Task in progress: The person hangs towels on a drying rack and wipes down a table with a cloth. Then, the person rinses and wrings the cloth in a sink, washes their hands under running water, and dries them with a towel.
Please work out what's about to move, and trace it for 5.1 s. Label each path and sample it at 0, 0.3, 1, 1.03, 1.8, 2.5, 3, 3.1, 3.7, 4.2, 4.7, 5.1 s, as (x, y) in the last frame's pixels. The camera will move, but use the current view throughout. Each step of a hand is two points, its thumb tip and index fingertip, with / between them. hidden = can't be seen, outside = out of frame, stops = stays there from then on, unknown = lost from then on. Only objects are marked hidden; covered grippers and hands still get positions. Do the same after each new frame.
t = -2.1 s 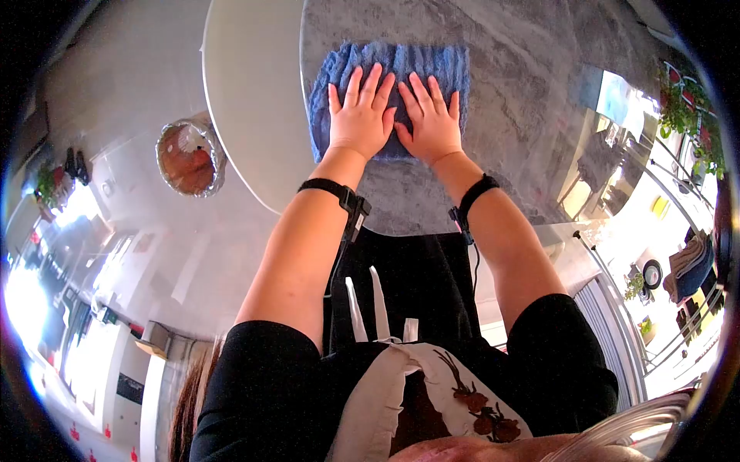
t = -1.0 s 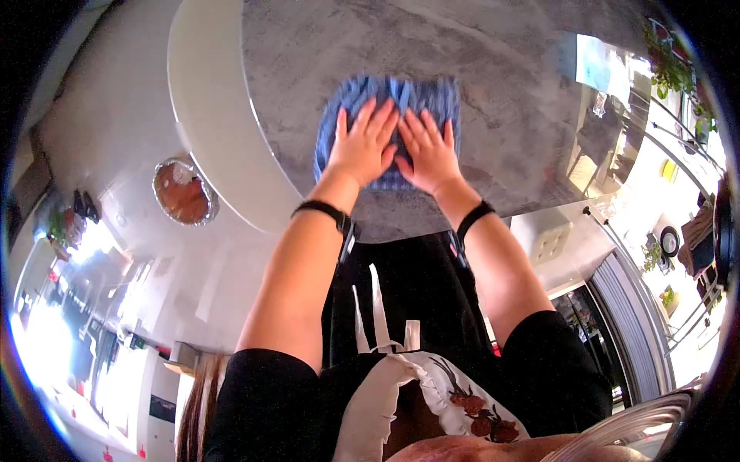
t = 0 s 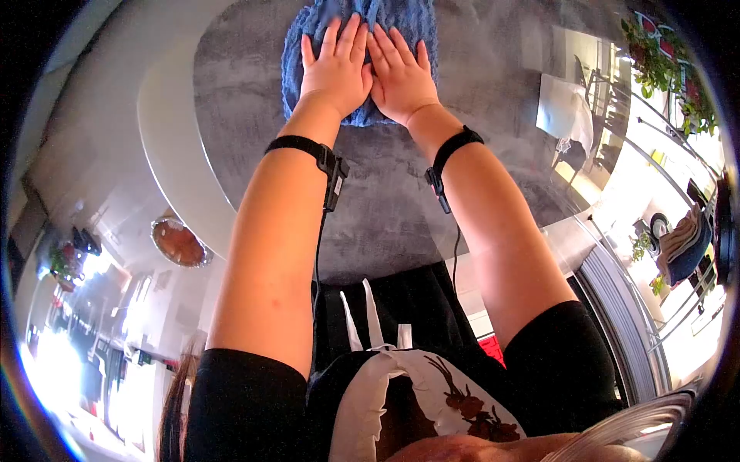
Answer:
blue cloth: (361, 58) (362, 38) (362, 36) (363, 37) (387, 125) (400, 182) (361, 228) (345, 213) (308, 99) (314, 41) (289, 30) (271, 78)
right hand: (371, 72)/(368, 36) (371, 54)/(370, 18) (371, 45)/(368, 12) (372, 44)/(369, 10) (396, 141)/(395, 110) (404, 200)/(413, 174) (368, 250)/(364, 227) (356, 235)/(348, 211) (319, 115)/(309, 80) (322, 57)/(336, 20) (299, 31)/outside unknown

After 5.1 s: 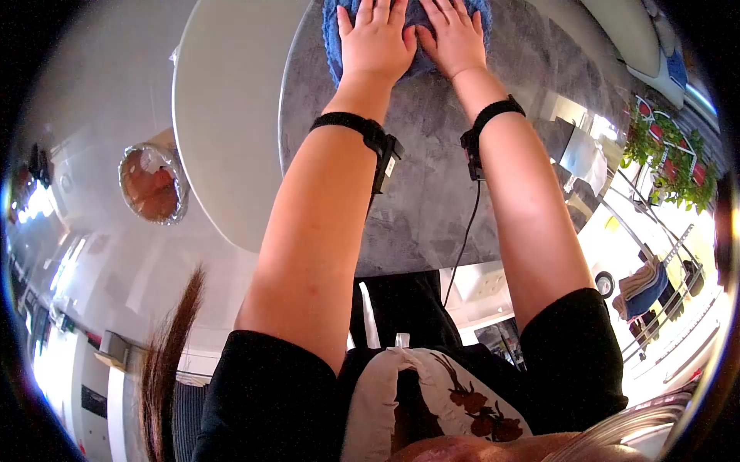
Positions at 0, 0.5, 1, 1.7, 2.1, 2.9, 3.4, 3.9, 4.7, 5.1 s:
blue cloth: (409, 25) (379, 61) (355, 121) (419, 154) (420, 43) (462, 207) (492, 35) (598, 106) (571, 77) (488, 167)
left hand: (410, 26)/outside (377, 70)/(374, 35) (350, 134)/(343, 99) (400, 157)/(418, 123) (436, 46)/(420, 0) (455, 245)/(476, 228) (514, 36)/(500, 2) (596, 114)/(606, 101) (571, 87)/(582, 69) (481, 203)/(497, 176)

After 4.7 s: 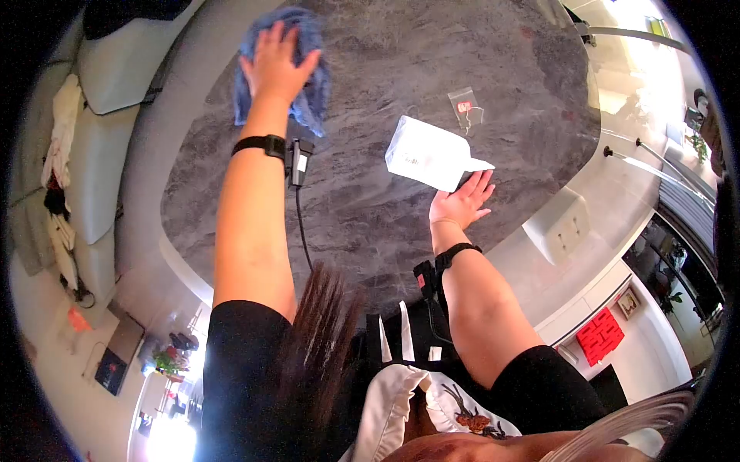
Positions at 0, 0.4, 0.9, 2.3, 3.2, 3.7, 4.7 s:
blue cloth: (282, 72) (343, 224) (368, 240) (394, 137) (415, 230) (494, 148) (379, 259)
white tissue pack: (428, 154) (428, 154) (444, 156) (328, 64) stops
left hand: (315, 54)/(294, 27) (368, 253)/(367, 214) (413, 165)/(451, 124) (423, 145)/(427, 115) (428, 240)/(437, 212) (491, 167)/(514, 139) (386, 275)/(399, 255)
right hand: (448, 178)/(482, 167) (448, 179)/(482, 167) (449, 180)/(482, 167) (451, 177)/(481, 165) (492, 211)/(515, 203) (485, 214)/(512, 206) (492, 210)/(514, 201)

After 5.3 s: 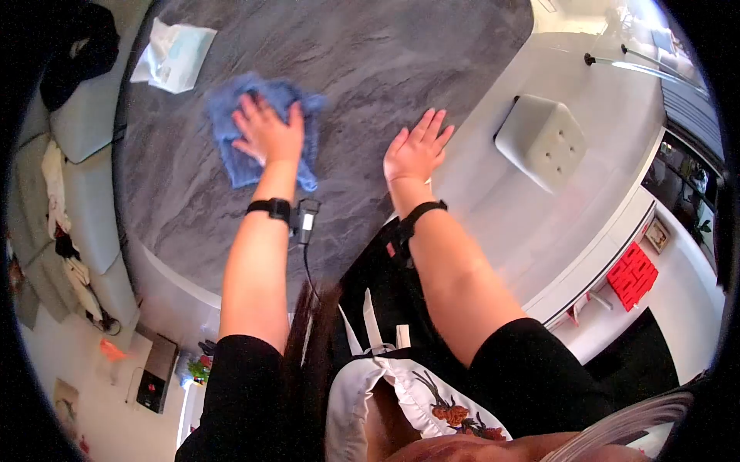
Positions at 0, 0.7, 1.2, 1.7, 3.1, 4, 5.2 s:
blue cloth: (264, 129) (459, 41) (391, 115) (334, 231) (287, 283) (284, 282) (296, 283)
left hand: (298, 108)/(259, 96) (500, 78)/(500, 35) (439, 142)/(425, 93) (374, 248)/(355, 222) (310, 287)/(287, 273) (317, 290)/(287, 273) (321, 301)/(310, 290)
right hand: (404, 131)/(432, 111) (397, 149)/(418, 125) (429, 196)/(423, 172) (347, 199)/(337, 176) (274, 243)/(258, 229) (307, 247)/(302, 228) (316, 247)/(313, 220)

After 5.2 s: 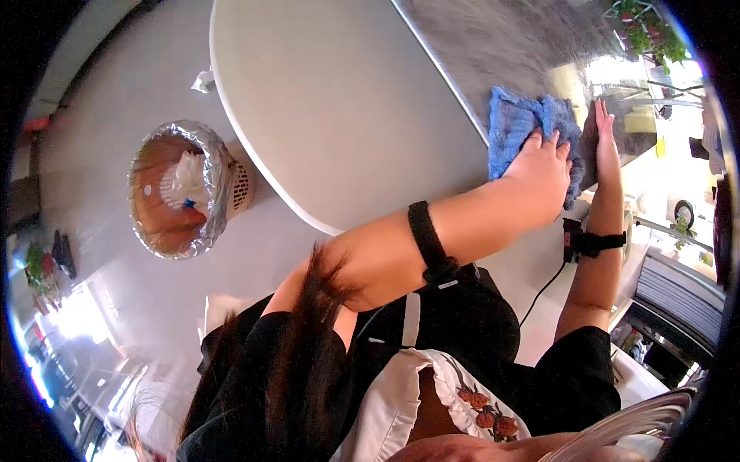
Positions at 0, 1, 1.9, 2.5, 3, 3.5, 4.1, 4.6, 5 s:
blue cloth: (532, 141) (395, 189) (543, 190) hidden hidden (489, 184) (426, 142) (308, 99) (340, 117)
left hand: (555, 199)/(564, 160) (296, 218)/(307, 207) (315, 225)/(318, 200) (313, 227)/(304, 205) (317, 207)/(304, 209) (321, 229)/(313, 203) (332, 229)/(326, 205) (335, 233)/(327, 206) (323, 236)/(320, 209)
right hand: (602, 119)/(595, 105) (378, 223)/(378, 170) (555, 173)/(559, 156) (580, 139)/(583, 128) (580, 151)/(585, 139) (490, 208)/(494, 174) (405, 153)/(455, 92) (290, 89)/(297, 45) (328, 123)/(331, 68)

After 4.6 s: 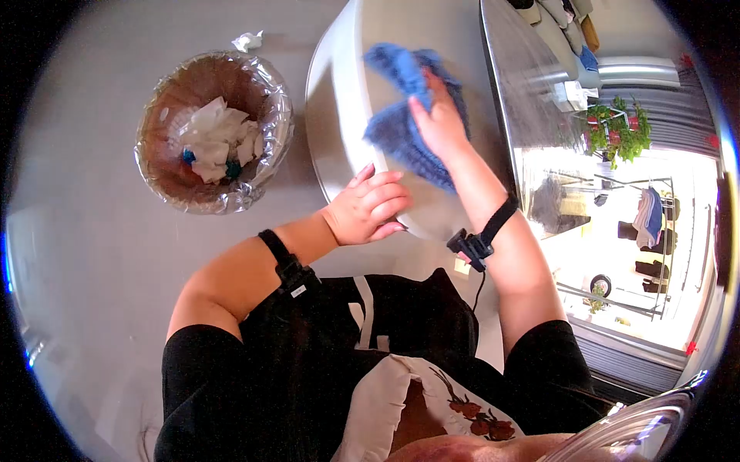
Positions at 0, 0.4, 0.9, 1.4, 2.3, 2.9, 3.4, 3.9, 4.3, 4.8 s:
blue cloth: (414, 115) (434, 141) (453, 177) (433, 180) (452, 217) (496, 214) (505, 220) (475, 222) (430, 221) (489, 220)
left hand: (396, 228)/(407, 202) (389, 228)/(407, 202) (393, 236)/(409, 206) (410, 249)/(428, 225) (384, 215)/(377, 189) (372, 136)/(387, 101) (360, 140)/(359, 96) (349, 140)/(351, 97) (351, 135)/(356, 95) (355, 138)/(365, 99)
right hand: (409, 101)/(425, 73) (424, 140)/(445, 105) (448, 159)/(471, 139) (434, 201)/(440, 161) (445, 232)/(444, 221) (476, 208)/(506, 205) (510, 203)/(520, 206) (475, 200)/(476, 199) (419, 214)/(426, 209) (496, 197)/(499, 195)

